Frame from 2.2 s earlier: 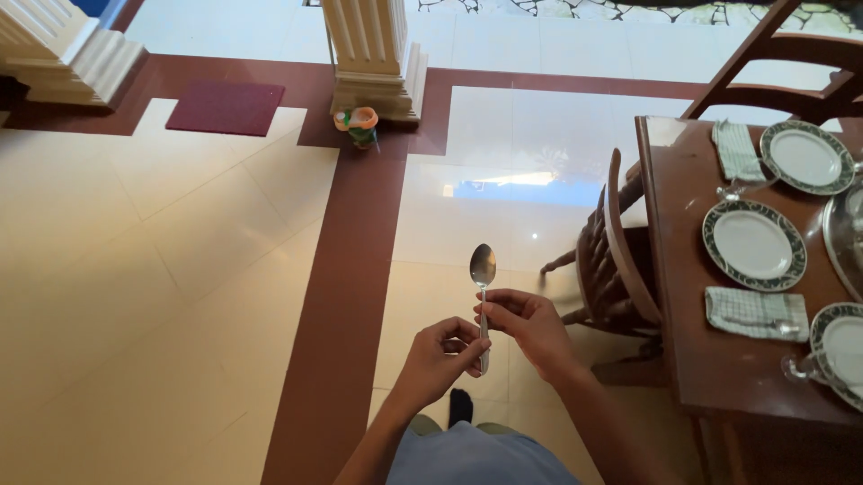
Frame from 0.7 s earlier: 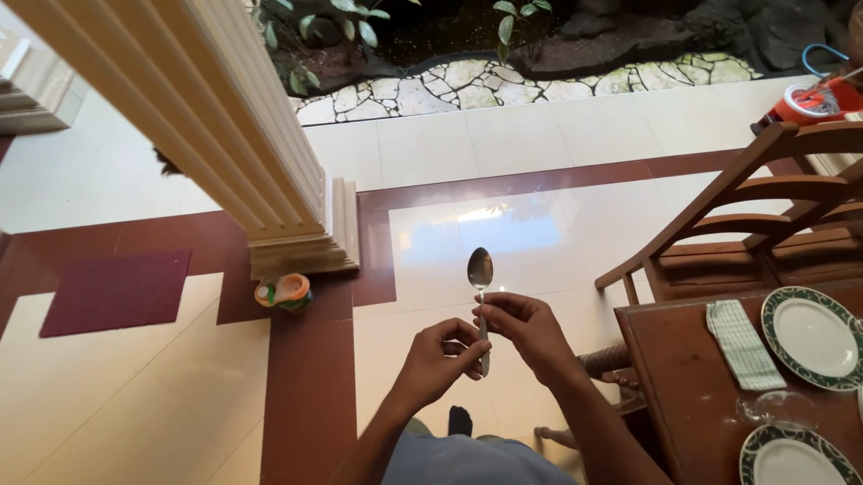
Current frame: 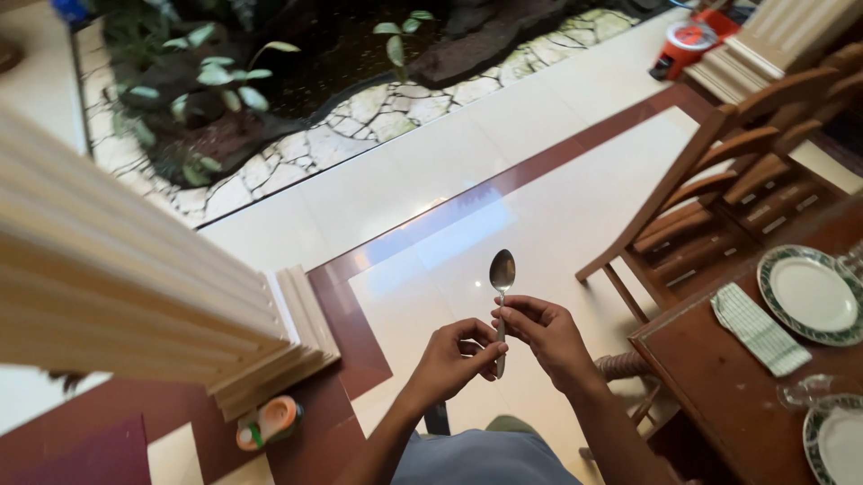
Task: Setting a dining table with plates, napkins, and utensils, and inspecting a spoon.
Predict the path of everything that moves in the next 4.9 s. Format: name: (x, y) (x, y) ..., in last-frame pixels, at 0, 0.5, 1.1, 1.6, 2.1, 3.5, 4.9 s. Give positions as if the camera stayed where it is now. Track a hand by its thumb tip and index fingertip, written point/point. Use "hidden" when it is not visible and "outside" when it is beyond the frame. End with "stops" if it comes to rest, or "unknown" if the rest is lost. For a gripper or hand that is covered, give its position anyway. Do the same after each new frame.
metal spoon: (502, 309) (513, 224) (529, 189) (527, 154) (610, 105) (795, 44) (778, 81)
left hand: (505, 345)/(498, 345) (505, 244)/(499, 249) (511, 202)/(508, 207) (505, 160)/(501, 167) (590, 109)/(584, 116) (770, 34)/(763, 41) (751, 58)/(747, 67)
right hand: (508, 311)/(499, 302) (518, 228)/(513, 224) (533, 194)/(529, 194) (531, 158)/(530, 160) (613, 111)/(609, 114) (791, 50)/(789, 60) (773, 78)/(772, 96)

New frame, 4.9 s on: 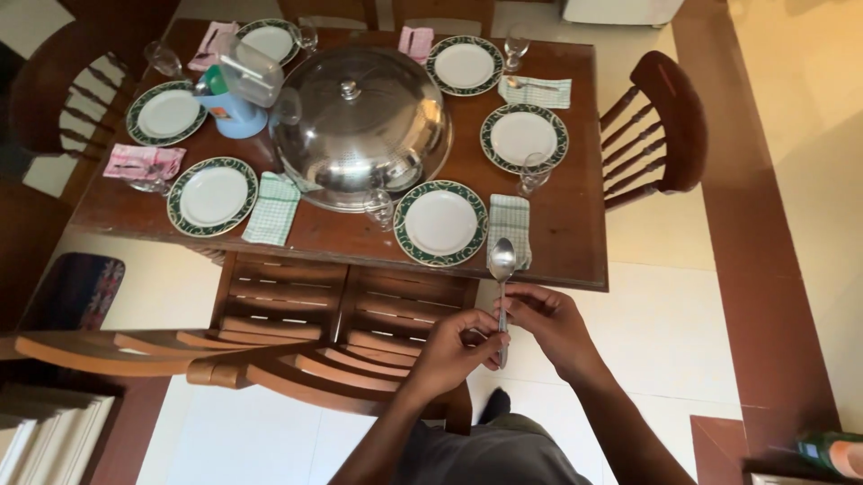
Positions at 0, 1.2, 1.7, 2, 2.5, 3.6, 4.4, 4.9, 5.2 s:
metal spoon: (503, 298) (547, 248) (539, 233) (535, 236) (529, 237) stops
left hand: (505, 340)/(503, 337) (546, 274)/(546, 274) (538, 250)/(537, 251) (533, 251)/(533, 253) (529, 251)/(528, 250) (527, 249)/(526, 250) stops
right hand: (510, 303)/(502, 293) (559, 247)/(551, 241) (545, 230)/(542, 227) (540, 231)/(538, 232) (533, 232)/(533, 231) stops

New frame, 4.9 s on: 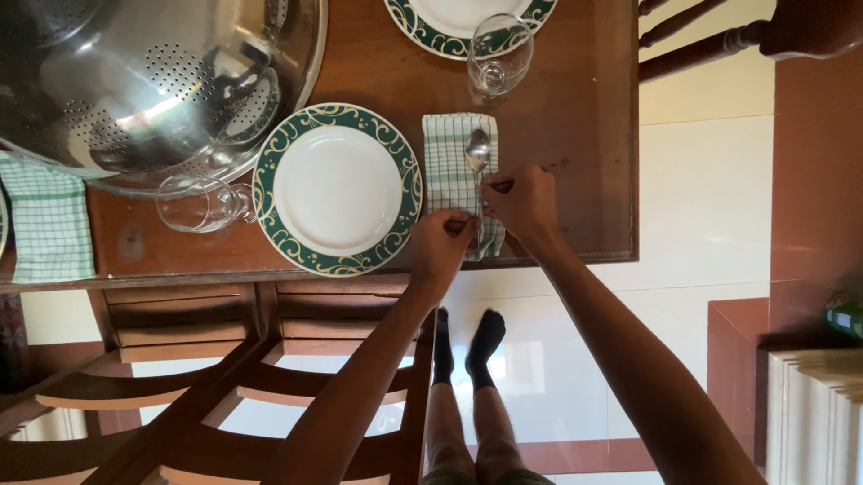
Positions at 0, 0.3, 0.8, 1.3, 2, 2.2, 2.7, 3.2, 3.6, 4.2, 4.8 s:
metal spoon: (479, 187) (480, 188) (493, 170) stops
left hand: (479, 220)/(477, 221) (475, 218)/(471, 217) (442, 238)/(443, 217) (411, 427)/(413, 360) outside/(441, 466) outside/(466, 476) outside outside outside outside outside
right hand: (480, 187)/(485, 183) (482, 187)/(487, 184) (523, 231)/(527, 209) (640, 438)/(639, 360) outside/(700, 464) outside/(728, 484) outside outside outside outside outside

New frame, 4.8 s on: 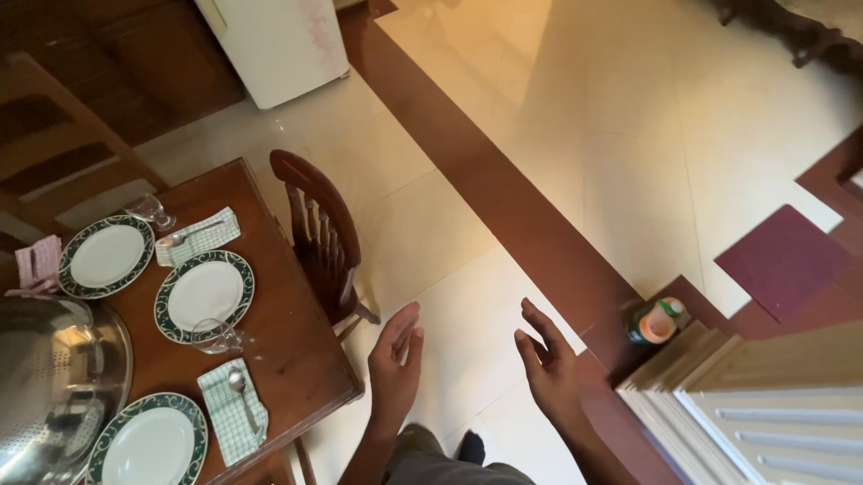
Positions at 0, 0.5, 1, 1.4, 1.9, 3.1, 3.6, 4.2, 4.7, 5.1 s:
left hand: (420, 331)/(414, 307) (392, 218)/(384, 202) (359, 136)/(352, 126) (344, 83)/(334, 77) (294, 34)/(283, 30) outside outside outside outside outside
right hand: (519, 336)/(525, 307) (488, 203)/(490, 185) (444, 112)/(446, 98) (412, 51)/(407, 39) outside outside outside outside outside outside

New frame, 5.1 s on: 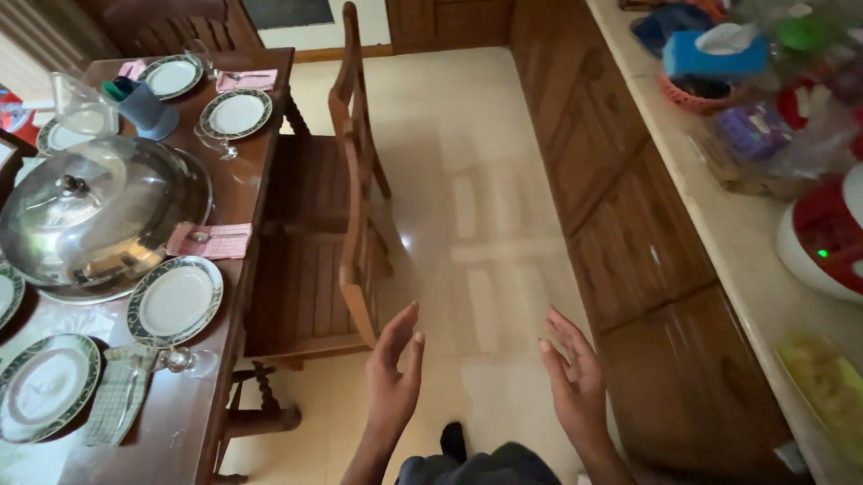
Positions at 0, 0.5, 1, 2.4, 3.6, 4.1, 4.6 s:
left hand: (419, 335)/(413, 307) (421, 246)/(414, 227) (446, 158)/(440, 145) outside outside outside outside
right hand: (544, 346)/(551, 315) (521, 250)/(526, 229) (531, 163)/(534, 144) outside outside outside outside

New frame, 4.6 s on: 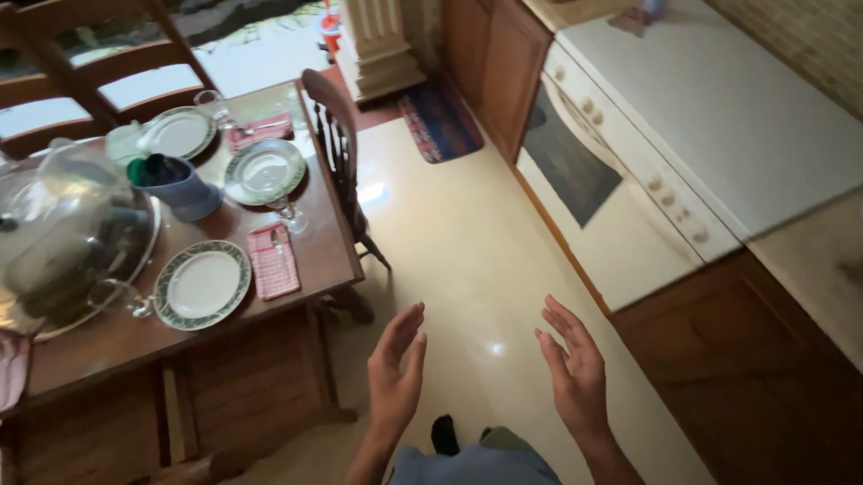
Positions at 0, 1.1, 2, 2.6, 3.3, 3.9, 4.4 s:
left hand: (422, 336)/(417, 307) (419, 157)/(409, 143) (387, 37)/(377, 28) outside outside outside outside
right hand: (544, 336)/(549, 303) (494, 129)/(489, 113) (440, 24)/(437, 15) outside outside outside outside

